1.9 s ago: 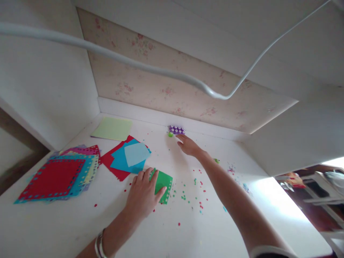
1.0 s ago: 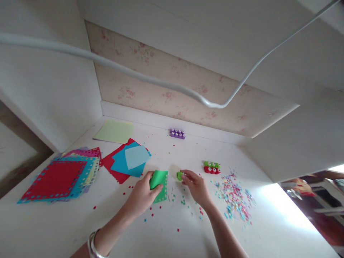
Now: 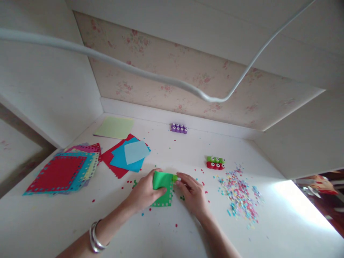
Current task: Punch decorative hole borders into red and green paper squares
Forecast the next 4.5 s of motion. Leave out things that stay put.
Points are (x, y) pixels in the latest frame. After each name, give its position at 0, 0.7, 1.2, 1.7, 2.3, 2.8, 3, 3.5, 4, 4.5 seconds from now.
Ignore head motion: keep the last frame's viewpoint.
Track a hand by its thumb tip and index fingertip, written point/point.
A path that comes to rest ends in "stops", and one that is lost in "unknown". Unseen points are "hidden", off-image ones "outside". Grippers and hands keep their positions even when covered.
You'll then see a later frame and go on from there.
green paper square: (162, 188) (162, 190) (164, 191) (164, 193) (164, 194) (165, 193) (165, 193) (163, 195) (161, 188) (161, 181)
small green craft punch: (175, 178) (173, 184) (172, 185) (172, 186) (172, 186) (172, 185) (173, 186) (175, 186) (184, 195) (217, 177)
left hand: (164, 188)/(163, 172) (165, 189)/(160, 167) (166, 197)/(168, 182) (166, 199)/(167, 185) (167, 200)/(166, 184) (168, 199)/(167, 184) (167, 199)/(167, 186) (164, 198)/(166, 186) (160, 191)/(165, 185) (160, 189)/(163, 183)
right hand: (179, 182)/(176, 176) (175, 186)/(172, 180) (176, 179)/(171, 174) (175, 180)/(171, 175) (175, 180)/(171, 175) (174, 180)/(170, 175) (173, 180)/(169, 175) (174, 180)/(171, 176) (184, 193)/(182, 187) (222, 180)/(218, 174)

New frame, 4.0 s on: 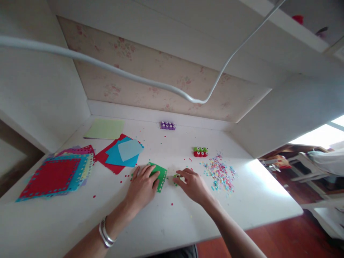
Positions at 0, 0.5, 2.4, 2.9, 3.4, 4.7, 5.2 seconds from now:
green paper square: (157, 176) (156, 171) (156, 171) (156, 170) (155, 170) (158, 170) (158, 166)
small green craft punch: (177, 178) (202, 160) hidden hidden hidden hidden hidden
small purple craft punch: (174, 128) (174, 128) (174, 128) (174, 128) (174, 128) (173, 168) (176, 166)
left hand: (157, 179)/(161, 173) (157, 177)/(159, 172) (153, 173)/(157, 171) (152, 173)/(151, 166) (151, 173)/(153, 168) (154, 171)/(151, 161) (153, 169)/(153, 155)
right hand: (177, 177)/(175, 173) (205, 162)/(203, 159) unknown

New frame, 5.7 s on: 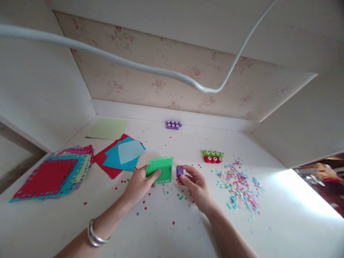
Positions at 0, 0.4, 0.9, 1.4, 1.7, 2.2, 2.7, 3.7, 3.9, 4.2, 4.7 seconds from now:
small purple craft punch: (180, 171) (177, 174) (175, 175) (173, 179) (171, 184) (168, 188) (167, 189) (172, 188) (172, 191) (171, 190) (176, 190)
left hand: (161, 170)/(161, 170) (163, 170)/(161, 166) (162, 172)/(160, 171) (161, 173)/(158, 173) (162, 177)/(159, 171) (161, 182)/(162, 171) (162, 184)/(163, 176) (165, 184)/(167, 177) (174, 193)/(179, 180) (173, 193)/(178, 178) (172, 190)/(171, 177)
right hand: (181, 176)/(180, 169) (178, 179)/(177, 169) (177, 180)/(175, 171) (175, 184)/(171, 176) (174, 187)/(170, 178) (174, 182)/(169, 177) (172, 183)/(167, 178) (172, 183)/(167, 185) (174, 181)/(168, 178) (174, 185)/(167, 184) (184, 182)/(179, 175)

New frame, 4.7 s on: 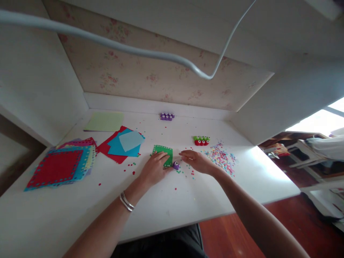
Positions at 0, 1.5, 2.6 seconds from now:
small purple craft punch: (176, 166) (211, 133) hidden
left hand: (173, 166)/(171, 157) (165, 159)/(166, 155) (161, 158)/(157, 148)
right hand: (182, 158)/(178, 155) (214, 133)/(210, 132) unknown

